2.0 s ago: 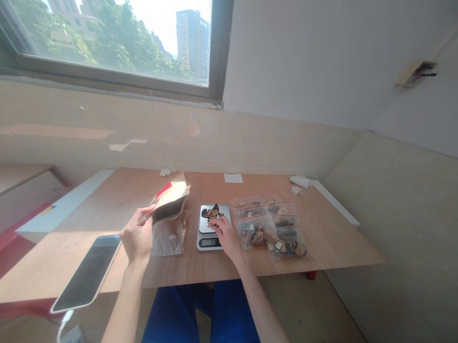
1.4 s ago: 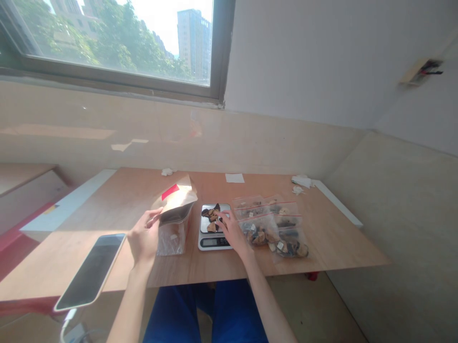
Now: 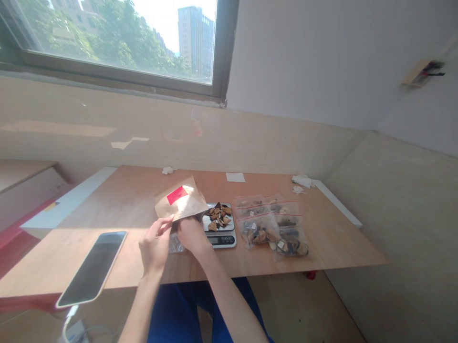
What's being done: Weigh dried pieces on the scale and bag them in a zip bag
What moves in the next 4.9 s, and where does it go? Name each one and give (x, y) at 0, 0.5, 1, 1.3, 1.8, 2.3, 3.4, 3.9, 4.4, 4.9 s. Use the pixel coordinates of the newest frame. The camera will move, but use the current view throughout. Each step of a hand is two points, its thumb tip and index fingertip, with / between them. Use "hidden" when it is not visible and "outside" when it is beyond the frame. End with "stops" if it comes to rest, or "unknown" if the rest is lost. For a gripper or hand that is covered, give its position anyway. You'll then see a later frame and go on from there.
brown paper pouch with red label: (181, 201) (183, 206) (184, 205) (188, 198) (180, 184) stops
clear zip bag: (176, 243) (176, 243) (176, 243) (176, 243) (176, 243) (178, 226) (193, 224) (194, 227) (197, 230) (201, 239)
bunch of dried brown pieces: (218, 217) (218, 217) (218, 217) (218, 217) (218, 217) (218, 217) (215, 212) (216, 211) (215, 211) (206, 209)
left hand: (173, 222)/(175, 221) (174, 228)/(176, 226) (176, 227)/(178, 224) (175, 205)/(177, 202) (166, 190)/(158, 185) (186, 227)/(185, 233) (184, 218)/(183, 225) (187, 220)/(185, 227) (190, 221)/(187, 230) (195, 222)/(193, 230)

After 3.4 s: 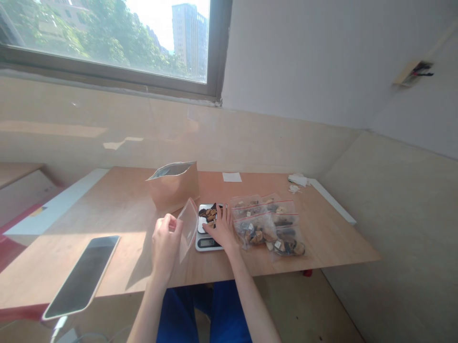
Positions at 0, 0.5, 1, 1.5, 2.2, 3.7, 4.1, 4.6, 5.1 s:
clear zip bag: (187, 228) (188, 231) (191, 234) (195, 243) (186, 232) (188, 240) (182, 233) (184, 232) (187, 232)
bunch of dried brown pieces: (210, 214) (211, 213) (211, 212) (201, 211) (204, 214) (188, 228) (183, 229) (185, 229) (188, 230)
left hand: (179, 221)/(178, 228) (182, 222)/(180, 230) (185, 223)/(183, 233) (190, 224)/(188, 232) (175, 224)/(176, 232) (182, 226)/(184, 227) (171, 226)/(172, 233) (173, 226)/(173, 231) (174, 227)/(177, 230)
right hand: (205, 225)/(218, 205) (216, 218)/(219, 210) (221, 211)/(219, 209) (192, 213)/(194, 211) (200, 215)/(202, 205) (186, 207)/(185, 215) (217, 216)/(213, 208) (223, 220)/(218, 216) (209, 216)/(206, 209)

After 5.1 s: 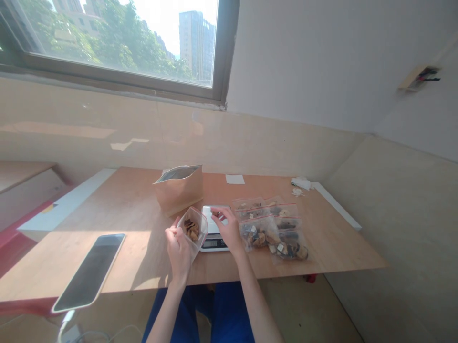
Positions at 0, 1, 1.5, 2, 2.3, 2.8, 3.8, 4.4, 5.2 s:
clear zip bag: (192, 231) (192, 232) (194, 235) (192, 228) (201, 234) (210, 236) (210, 238) (213, 241) (214, 241)
bunch of dried brown pieces: (192, 230) (192, 232) (195, 234) (192, 228) (206, 240) (210, 245) (210, 245) (213, 249) (214, 247)
left hand: (179, 226)/(181, 229) (176, 232)/(178, 236) (178, 234)/(181, 240) unknown
right hand: (213, 217)/(209, 210) (241, 237)/(235, 233) (207, 235)/(201, 228) (196, 254)/(203, 224) (217, 229)/(208, 229) (240, 222)/(226, 227) (244, 223)/(236, 230) (240, 224)/(234, 228) (232, 227)/(230, 227)

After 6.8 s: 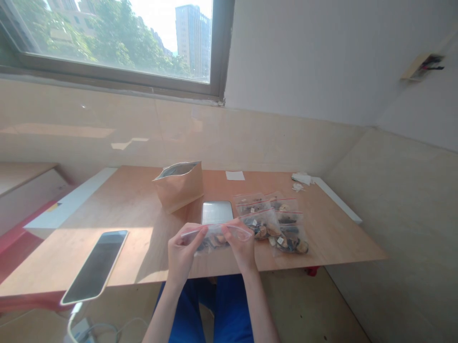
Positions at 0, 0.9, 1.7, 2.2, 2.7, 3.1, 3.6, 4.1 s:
clear zip bag: (215, 238) (215, 238) (216, 241) (215, 240) (213, 241) (208, 241) (221, 238) (262, 237)
bunch of dried brown pieces: (215, 242) (216, 243) (216, 246) (215, 245) (213, 247) (208, 250) (221, 246) (260, 248)
left hand: (206, 229)/(207, 229) (213, 233)/(212, 233) (210, 234)/(211, 235) (211, 236)/(211, 235) (208, 234)/(208, 232) (193, 223)/(203, 233) (174, 224)/(198, 231) (121, 252)/(97, 269)
right hand: (222, 226)/(222, 230) (221, 229)/(219, 233) (221, 230)/(220, 235) (217, 232)/(216, 235) (218, 231)/(214, 235) (223, 224)/(213, 229) (252, 217)/(235, 230) (273, 221)/(273, 221)

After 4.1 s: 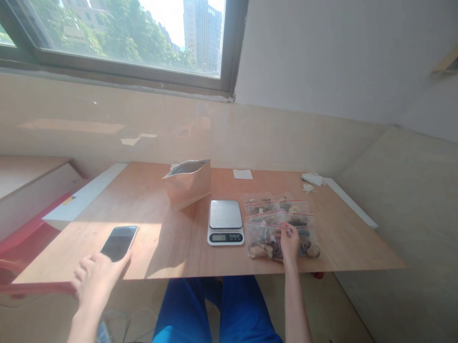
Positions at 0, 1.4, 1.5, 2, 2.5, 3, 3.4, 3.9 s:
clear zip bag: (270, 238) (271, 234) (274, 232) (254, 218) (184, 230) (198, 251) (197, 249) (201, 227)
bunch of dried brown pieces: (268, 250) (269, 243) (274, 239) (256, 228) hidden hidden hidden (202, 228)
smartphone with charging cable: (113, 253) (113, 264) stops
left hand: (131, 247)/(108, 263) (108, 258)/(104, 253) (112, 259)/(107, 252) (105, 249)/(108, 251) (180, 220)/(186, 228) (196, 229)/(196, 241) (194, 230)/(193, 242) (180, 229)/(176, 246)
right hand: (282, 223)/(282, 223) (284, 223)/(287, 219) (290, 220)/(292, 215) (259, 209)/(262, 204) (189, 226)/(189, 223) (193, 226)/(199, 229) (193, 232)/(194, 239) (223, 218)/(225, 222)

